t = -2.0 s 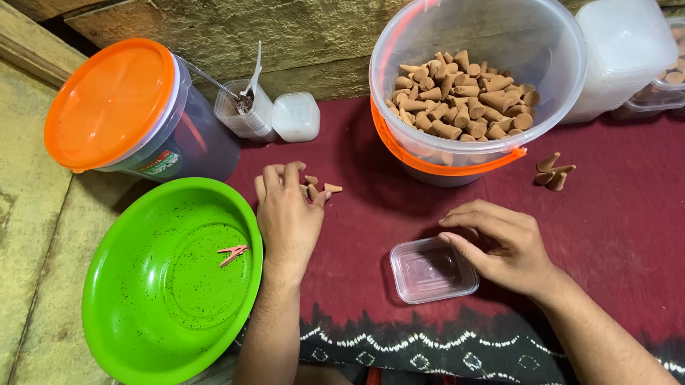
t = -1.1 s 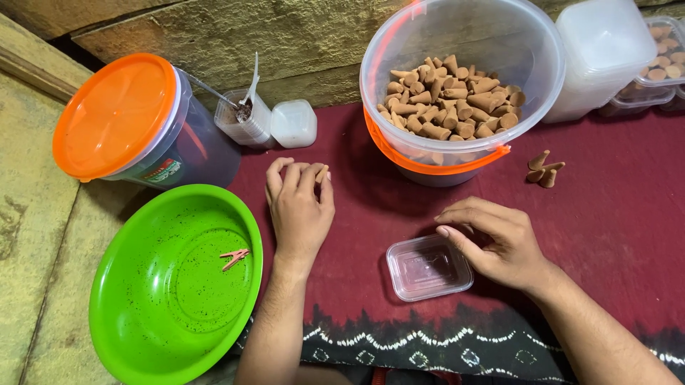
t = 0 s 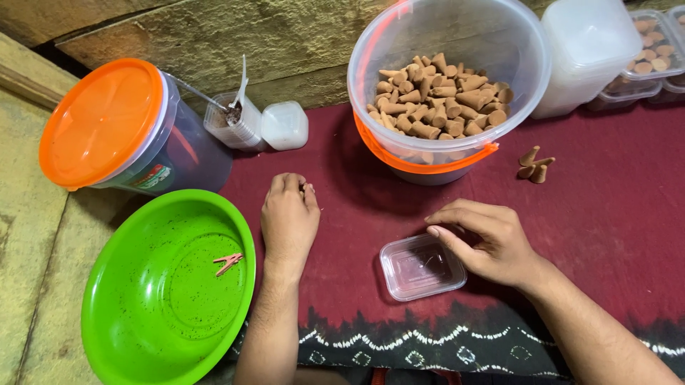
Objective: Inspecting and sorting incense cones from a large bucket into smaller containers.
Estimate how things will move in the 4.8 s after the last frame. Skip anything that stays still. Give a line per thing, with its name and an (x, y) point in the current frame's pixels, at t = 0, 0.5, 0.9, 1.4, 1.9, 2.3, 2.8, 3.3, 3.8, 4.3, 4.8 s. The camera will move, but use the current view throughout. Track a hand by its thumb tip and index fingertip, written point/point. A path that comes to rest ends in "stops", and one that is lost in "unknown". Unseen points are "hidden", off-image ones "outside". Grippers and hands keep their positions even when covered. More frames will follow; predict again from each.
clear bucket with orange handle: (445, 91) (445, 91) (445, 91) (445, 91) (438, 86) (409, 94) (405, 139) (417, 138) (438, 157) (449, 159) (404, 160)
left hand: (308, 189)/(304, 186) (308, 193)/(306, 188) (306, 193)/(304, 185) (342, 145)/(307, 113) (386, 92)/(365, 59) (360, 142)/(331, 93) (380, 217)/(338, 153) (394, 219)/(335, 152) (405, 234)/(334, 165) (379, 242)/(328, 167) (362, 242)/(308, 174)
right hand: (431, 228)/(424, 224) (450, 216)/(441, 213) (462, 203)/(458, 198) (468, 201)/(463, 197) (464, 194)/(460, 192) (475, 172)/(471, 165) (533, 179)/(509, 133) (530, 218)/(533, 136) (516, 214)/(551, 138) (525, 197)/(557, 120) (423, 198)/(407, 155)

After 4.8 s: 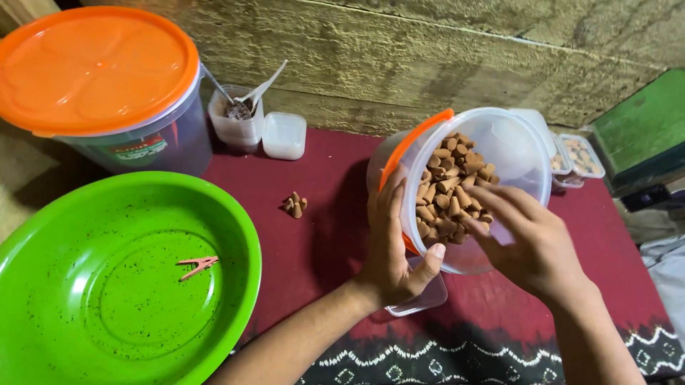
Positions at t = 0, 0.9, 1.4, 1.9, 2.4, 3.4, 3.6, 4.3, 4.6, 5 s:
clear bucket with orange handle: (466, 190) (467, 198) (468, 194) (463, 185) (463, 187) (465, 186) (461, 181) (460, 180) (467, 189) (443, 158)
left hand: (438, 250)/(405, 184) (446, 256)/(416, 186) (447, 252)/(416, 181) (441, 241)/(403, 175) (445, 246)/(409, 176) (445, 244)/(409, 173) (441, 240)/(403, 171) (441, 240)/(402, 172) (449, 250)/(417, 177) (422, 200)/(379, 137)
right hand: (465, 223)/(466, 187) (464, 227)/(459, 209) (462, 228)/(463, 218) (523, 187)/(518, 184) (451, 194)/(465, 180) (475, 187)/(464, 166) (479, 197)/(469, 190) (475, 225)/(476, 224) (491, 240)/(481, 239) (452, 187)/(444, 171)

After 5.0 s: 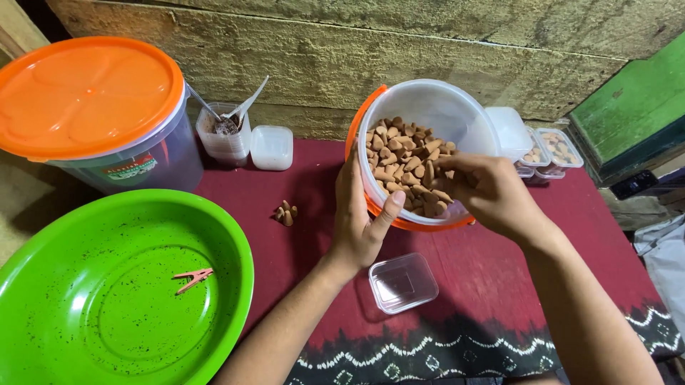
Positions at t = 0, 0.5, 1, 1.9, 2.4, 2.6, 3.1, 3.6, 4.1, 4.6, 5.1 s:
clear bucket with orange handle: (424, 156) (405, 138) stops
short brown incense cone: hidden hidden hidden (433, 244) (427, 246) (440, 232) (440, 235) (444, 239) (396, 200) (332, 210) (294, 213)
long brown incense cone: (429, 173) (414, 130) (408, 136) (439, 241) (430, 245) (433, 243) (435, 243) (440, 242) (495, 192) (491, 191) (480, 201)
left hand: (403, 196)/(358, 139) (399, 159)/(374, 116) (391, 174)/(369, 131) (447, 242)/(455, 224) (447, 248)/(443, 225) (449, 238)/(445, 211) (449, 239)/(446, 213) (450, 241)/(447, 216) (401, 204)/(402, 196) (334, 216)/(334, 198) (293, 215)/(295, 199)
right hand: (432, 183)/(424, 168) (414, 144)/(412, 124) (413, 149)/(412, 130) (434, 251)/(428, 236) (429, 256)/(430, 243) (434, 257)/(433, 237) (439, 257)/(440, 243) (441, 247)/(441, 241) (497, 190)/(506, 188) (496, 187)/(499, 189) (491, 197)/(489, 198)

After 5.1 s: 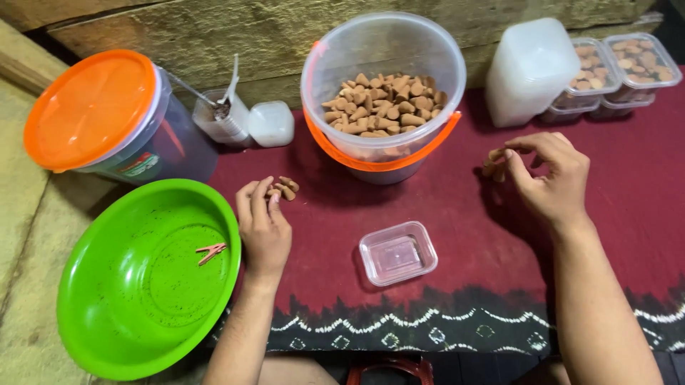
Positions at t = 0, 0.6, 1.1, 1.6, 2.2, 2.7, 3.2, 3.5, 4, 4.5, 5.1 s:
left hand: (269, 196)/(269, 180) (273, 204)/(263, 179) (276, 204)/(265, 177) (277, 207)/(266, 176) (278, 203)/(264, 175) (277, 203)/(263, 175) (273, 199)/(262, 179) (269, 203)/(260, 180) (280, 199)/(269, 179) (291, 200)/(280, 179) (296, 204)/(287, 184)
right hand: (513, 147)/(509, 149) (478, 164)/(479, 160) (482, 163)/(481, 158) (482, 160)/(481, 154) (479, 159)/(483, 156) (495, 151)/(491, 146) (509, 145)/(501, 142) (510, 146)/(503, 145) (504, 150)/(499, 148) (504, 153)/(501, 149) (503, 159)/(498, 153)

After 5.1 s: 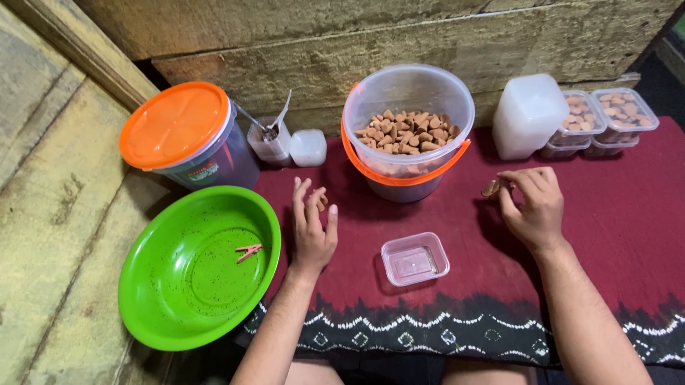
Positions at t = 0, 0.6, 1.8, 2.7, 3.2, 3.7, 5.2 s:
clear bucket with orange handle: (407, 133) (410, 131) (408, 134) (419, 167) (423, 170) (425, 171) (401, 164)
left hand: (331, 207)/(324, 191) (367, 149)/(372, 131) (365, 152)/(331, 121) (377, 201)/(337, 154) (379, 200)/(341, 154) (382, 201)/(345, 155) (443, 111)/(438, 108)
right hand: (506, 182)/(501, 177) (511, 181)/(508, 176) (496, 176)/(489, 170) (481, 176)/(478, 130) (460, 183)/(475, 132) (464, 186)/(479, 134) (475, 201)/(496, 139)

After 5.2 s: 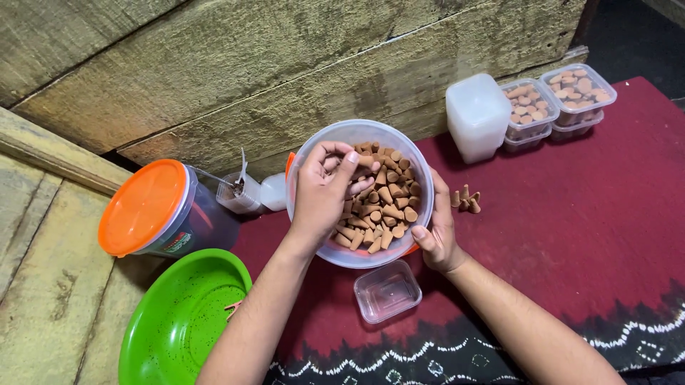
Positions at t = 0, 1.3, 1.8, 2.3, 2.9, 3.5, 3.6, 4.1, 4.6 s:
clear bucket with orange handle: (360, 195) (362, 189) (362, 189) (363, 188) (367, 177) (370, 154) stops
slender brown incense cone: (364, 161) hidden hidden hidden (385, 163) (322, 200) (324, 207) (351, 249) (352, 233)
left hand: (355, 153)/(354, 149) (377, 159)/(372, 158) (380, 160)/(376, 160) (371, 171)/(386, 166) (391, 167)/(394, 151) (312, 212)/(314, 196) (319, 220)/(316, 205) (346, 249)/(347, 238) (343, 250)/(343, 237)
right hand: (411, 234)/(424, 163) (411, 230)/(425, 162) (411, 229)/(425, 162) (413, 226)/(428, 161) (413, 214)/(450, 152) (396, 191)/(399, 158) (395, 193)/(402, 155) (362, 255)/(354, 234) (362, 244)/(362, 233)

